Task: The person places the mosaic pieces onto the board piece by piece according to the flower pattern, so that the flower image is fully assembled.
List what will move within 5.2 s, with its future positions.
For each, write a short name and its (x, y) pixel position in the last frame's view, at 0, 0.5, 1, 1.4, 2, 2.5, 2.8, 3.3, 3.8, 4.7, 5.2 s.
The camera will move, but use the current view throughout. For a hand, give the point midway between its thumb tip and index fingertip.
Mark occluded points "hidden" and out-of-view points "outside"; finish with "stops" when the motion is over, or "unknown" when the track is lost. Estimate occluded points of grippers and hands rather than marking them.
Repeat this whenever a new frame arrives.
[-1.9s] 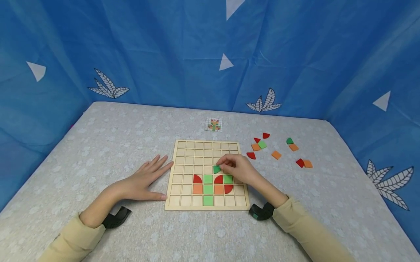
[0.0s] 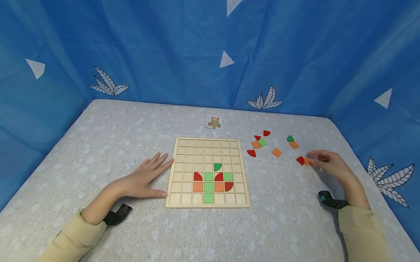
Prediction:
orange square tile: (308, 161) (308, 161) (308, 160) (308, 160) (295, 146) (240, 150) (219, 157) (209, 162) (209, 165) stops
right hand: (311, 158) (309, 161) (308, 161) (310, 160) (301, 144) (244, 148) (223, 155) (211, 160) (211, 163) (209, 165) (211, 159)

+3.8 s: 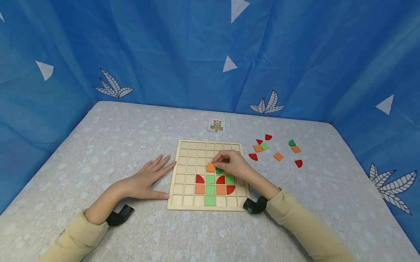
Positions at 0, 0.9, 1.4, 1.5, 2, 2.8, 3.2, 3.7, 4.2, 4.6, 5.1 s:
orange square tile: (258, 148) (258, 148) (258, 148) (258, 148) (258, 148) (257, 148) (258, 149) (258, 150) (254, 148) (227, 151) (212, 159)
right hand: (212, 165) (211, 167) (213, 162) (217, 159) (259, 142) (258, 148) (259, 150) (259, 151) (255, 146) (228, 149) (213, 157)

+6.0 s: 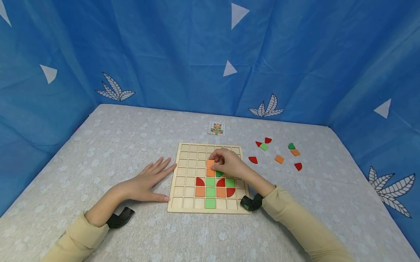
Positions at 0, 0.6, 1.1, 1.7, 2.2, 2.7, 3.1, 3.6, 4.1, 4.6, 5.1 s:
red quarter-circle tile: (253, 159) (253, 159) (253, 159) (253, 159) (253, 159) (253, 159) (253, 160) (250, 154) (240, 154) (218, 167) (196, 184)
right hand: (209, 166) (209, 164) (238, 148) (255, 157) (255, 160) (255, 161) (255, 160) (252, 154) (243, 154) (221, 166) (199, 182)

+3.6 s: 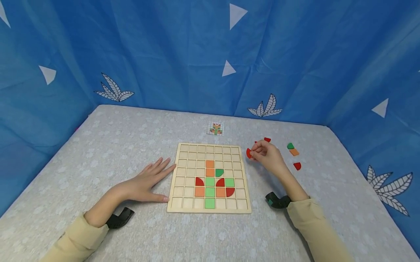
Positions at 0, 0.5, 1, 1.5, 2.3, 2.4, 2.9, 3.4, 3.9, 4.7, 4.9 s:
red quarter-circle tile: (249, 154) (239, 154) (218, 167) (195, 184) (189, 190) stops
right hand: (252, 154) (242, 154) (221, 166) (198, 182) (191, 189) (190, 189) (190, 190) (188, 192) (190, 194) (190, 192) (191, 190)

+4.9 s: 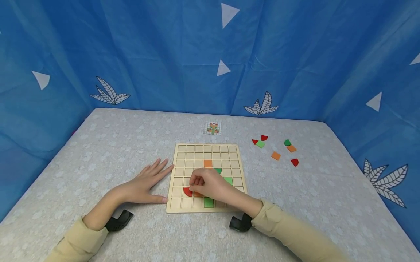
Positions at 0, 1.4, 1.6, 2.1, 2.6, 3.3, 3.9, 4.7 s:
right hand: (189, 190) (280, 139) (293, 139) (296, 144) (293, 147) stops

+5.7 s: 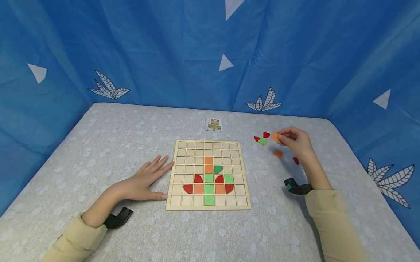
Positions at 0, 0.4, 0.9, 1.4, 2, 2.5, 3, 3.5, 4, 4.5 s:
orange square tile: (277, 137) (243, 141) (223, 152) (220, 157) (218, 160) stops
right hand: (279, 134) (246, 139) (225, 150) (223, 155) (220, 158) (219, 159) (219, 159) (241, 142) (281, 140) (279, 154)

